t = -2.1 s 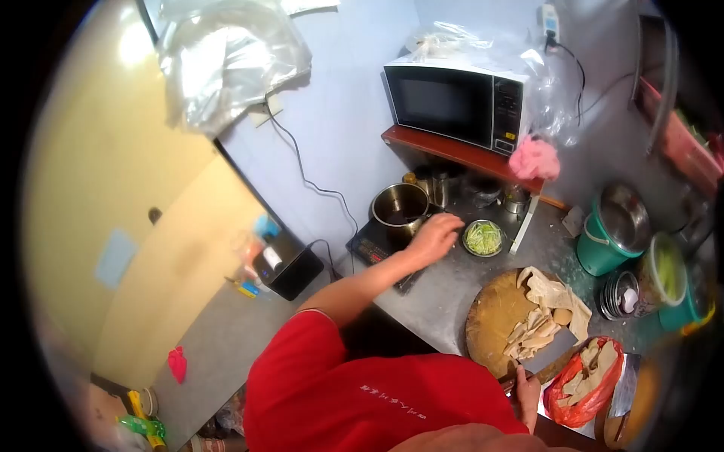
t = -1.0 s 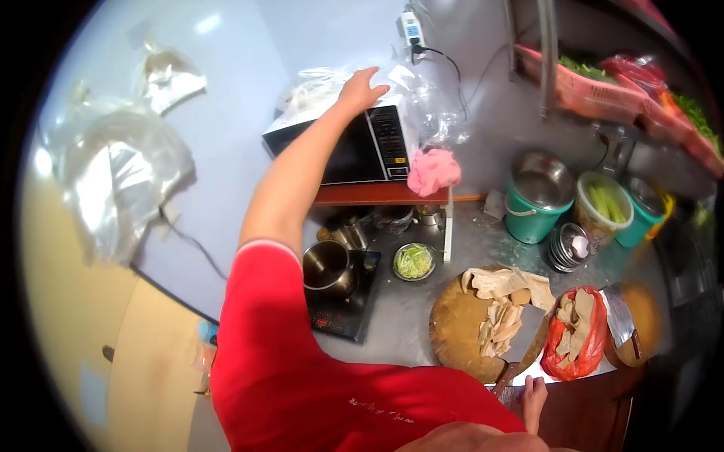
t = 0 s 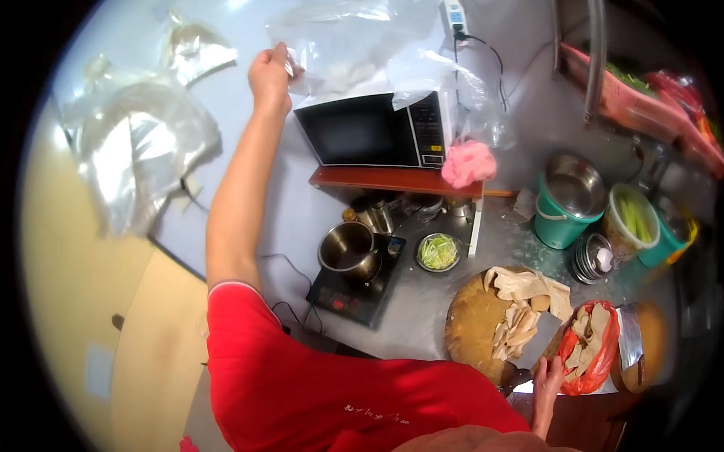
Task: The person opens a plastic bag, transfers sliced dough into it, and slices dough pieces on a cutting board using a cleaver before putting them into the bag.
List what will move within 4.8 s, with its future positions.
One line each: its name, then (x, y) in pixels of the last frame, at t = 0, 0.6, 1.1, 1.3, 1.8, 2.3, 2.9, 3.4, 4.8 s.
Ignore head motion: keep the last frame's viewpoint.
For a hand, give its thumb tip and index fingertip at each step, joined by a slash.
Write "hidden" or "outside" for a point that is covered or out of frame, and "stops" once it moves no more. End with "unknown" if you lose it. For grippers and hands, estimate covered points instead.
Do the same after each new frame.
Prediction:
clear plastic bag: (362, 47) (422, 188) (427, 290) (439, 307) (453, 335) (396, 288) (419, 314) (412, 316) (429, 329)
left hand: (283, 45)/(289, 53) (365, 202)/(373, 206) (402, 318)/(407, 316) (418, 334)/(423, 337) (429, 338)/(431, 338) (382, 308)/(383, 305) (414, 336)/(414, 336) (345, 292)/(350, 296) (367, 309)/(374, 317)
right hand: (545, 359)/(546, 364) (423, 346)/(421, 318) (438, 321)/(437, 315) (450, 313)/(452, 321) (433, 324)/(440, 335) (444, 323)/(447, 326) (421, 323)/(419, 327) (473, 327)/(478, 329) (472, 280)/(468, 285)

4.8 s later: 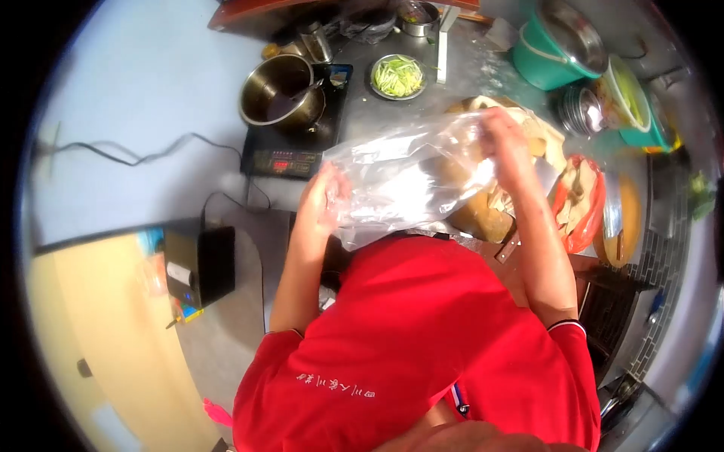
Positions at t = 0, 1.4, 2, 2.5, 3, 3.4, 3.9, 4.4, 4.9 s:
clear plastic bag: (407, 175) (392, 146) (404, 150) (395, 145) stops
cleaver with wooden handle: (543, 183) (543, 183) (543, 183) (537, 192) (527, 190) (545, 185) (444, 171) (456, 173) (540, 212)
bunch of sliced dough strips: (514, 173) (514, 173) (514, 173) (514, 173) (518, 181) (536, 168) (423, 157) (399, 144) (395, 147)
left hand: (325, 167)/(337, 175) (319, 140)/(339, 145) (362, 154)/(346, 145) (496, 191)/(498, 168) (528, 191)/(531, 165) (539, 184)/(549, 161) (431, 160)/(426, 137) (393, 143)/(390, 135) (489, 217)/(501, 204)
right hand: (486, 116)/(480, 121) (418, 177)/(405, 159) (442, 171)/(432, 150) (519, 233)/(524, 233) (509, 233)/(513, 232) (517, 241)/(523, 238) (454, 216)/(456, 208) (482, 231)/(484, 222) (537, 261)/(541, 260)

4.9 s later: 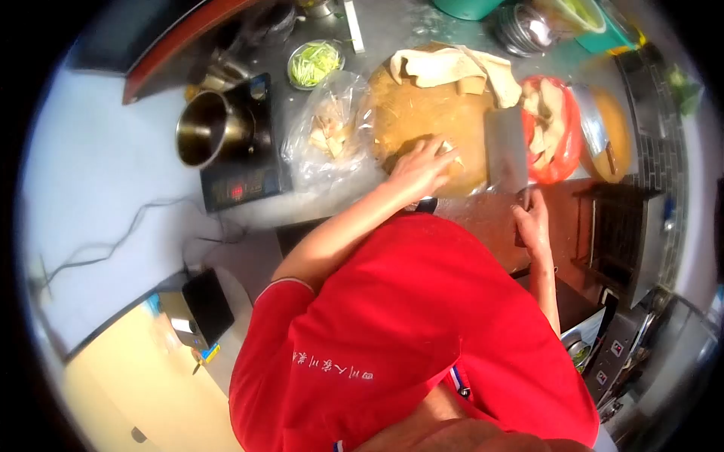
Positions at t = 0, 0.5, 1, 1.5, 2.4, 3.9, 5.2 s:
cleaver with wooden handle: (506, 149) (513, 153) (515, 149) (516, 151) (502, 149) (435, 91) (429, 84)
long folded dough piece: (430, 67) (430, 67) (430, 67) (443, 75) (435, 129) (422, 139) (420, 139)
small dough slice: (449, 151) (421, 154) hidden hidden hidden hidden hidden
left hand: (444, 175)/(454, 157) (415, 154)/(421, 147) (349, 111)/(354, 103) (441, 85)/(430, 67) (436, 133)/(435, 109) (440, 134)/(437, 109) (443, 134)/(437, 110)
right hand: (515, 204)/(520, 201) (511, 212)/(519, 204) (511, 209)/(518, 197) (505, 211)/(515, 202) (490, 202)/(499, 177) (446, 137)/(454, 113) (446, 126)/(451, 102)

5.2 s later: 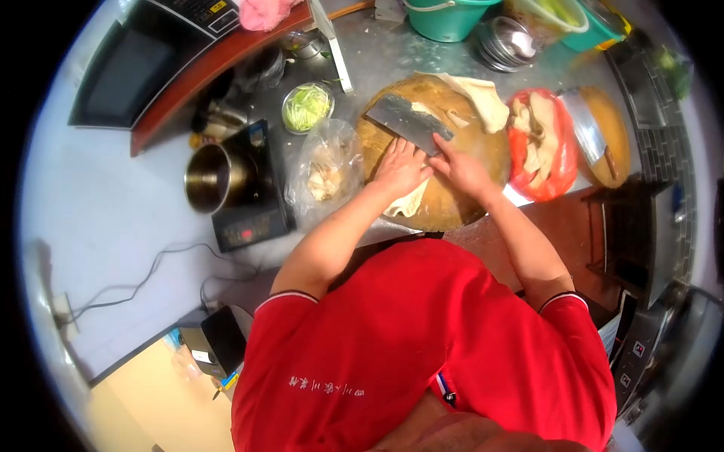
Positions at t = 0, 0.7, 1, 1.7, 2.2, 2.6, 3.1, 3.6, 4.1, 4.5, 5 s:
cleaver with wooden handle: (409, 124) (420, 147) (410, 127) (418, 149) (402, 127) (410, 121) (411, 144) (422, 110) (414, 153) (394, 122) (419, 167)
left hand: (431, 170)/(424, 146) (431, 171)/(428, 146) (428, 170)/(422, 143) (428, 172)/(426, 150) (426, 173)/(421, 147) (423, 174)/(418, 152) (420, 175)/(419, 153) (420, 177)/(416, 154) (418, 178)/(417, 158) stops
right hand: (432, 162)/(436, 136) (442, 189)/(446, 164) (433, 167)/(438, 140) (443, 193)/(447, 166) (428, 164)/(432, 138) (443, 156)/(445, 136) (436, 186)/(441, 157) (442, 146)/(444, 132) (438, 195)/(444, 167) (427, 151)/(429, 136) (442, 211)/(448, 183)

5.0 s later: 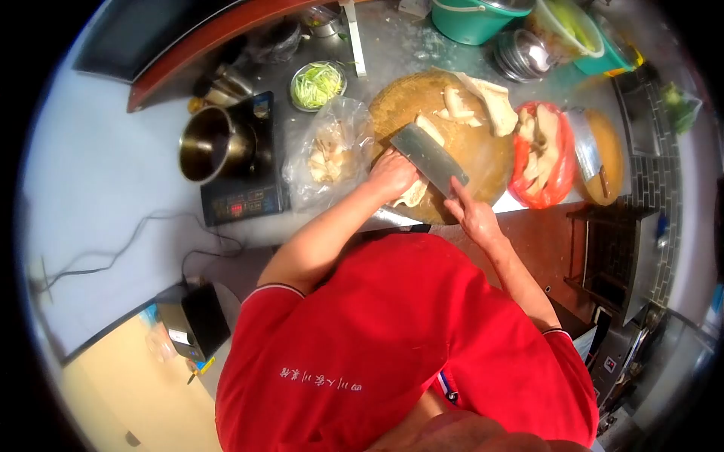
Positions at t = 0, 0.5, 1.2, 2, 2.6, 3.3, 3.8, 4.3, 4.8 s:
cleaver with wooden handle: (429, 158) (419, 110) (411, 136) (416, 152) (415, 155) (419, 132) (409, 157) (415, 170) (398, 137)
left hand: (422, 171)/(424, 153) (422, 172)/(422, 152) (419, 179)/(419, 157) (420, 186)/(419, 159) (416, 188)/(414, 166) (405, 178)/(403, 163) (413, 187)/(413, 166) (413, 198)/(411, 170) (412, 198)/(408, 168)
right hand: (447, 204)/(454, 178) (444, 146)/(445, 139) (430, 178)/(436, 151) (437, 195)/(444, 167) (442, 200)/(446, 175) (449, 161)/(446, 149) (429, 205)/(436, 178) (434, 217)/(443, 188) (419, 176)/(423, 149)

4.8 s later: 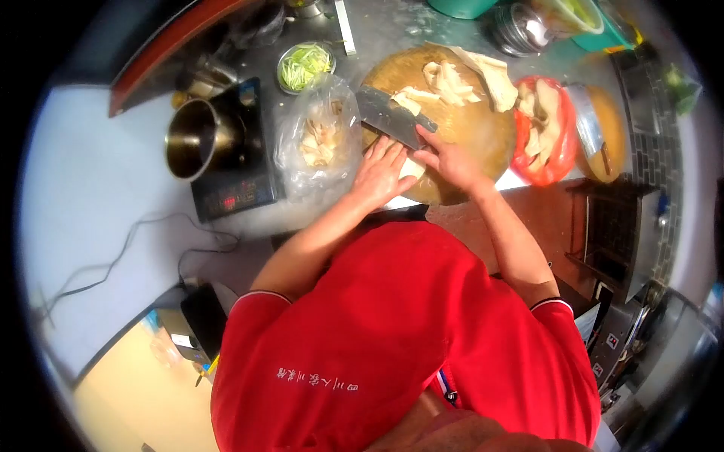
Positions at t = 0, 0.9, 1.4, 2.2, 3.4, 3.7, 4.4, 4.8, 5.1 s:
cleaver with wooden handle: (394, 115) (408, 150) (404, 130) (403, 156) (407, 167) (395, 143) (453, 108) (429, 123) (429, 120)
left hand: (411, 178)/(405, 148) (391, 161)/(400, 149) (391, 162)/(399, 153) (390, 161)/(397, 153) (397, 161)/(399, 151) (396, 159)/(399, 150) (388, 154)/(390, 143) (403, 149)/(406, 141) (395, 157)/(393, 146)
right hand: (417, 155)/(421, 127) (430, 199)/(438, 169) (438, 174)/(440, 147) (427, 206)/(434, 174) (428, 220)/(435, 189) (416, 190)/(425, 161) (481, 142)/(476, 165) (459, 164)/(450, 151) (453, 165)/(449, 152)

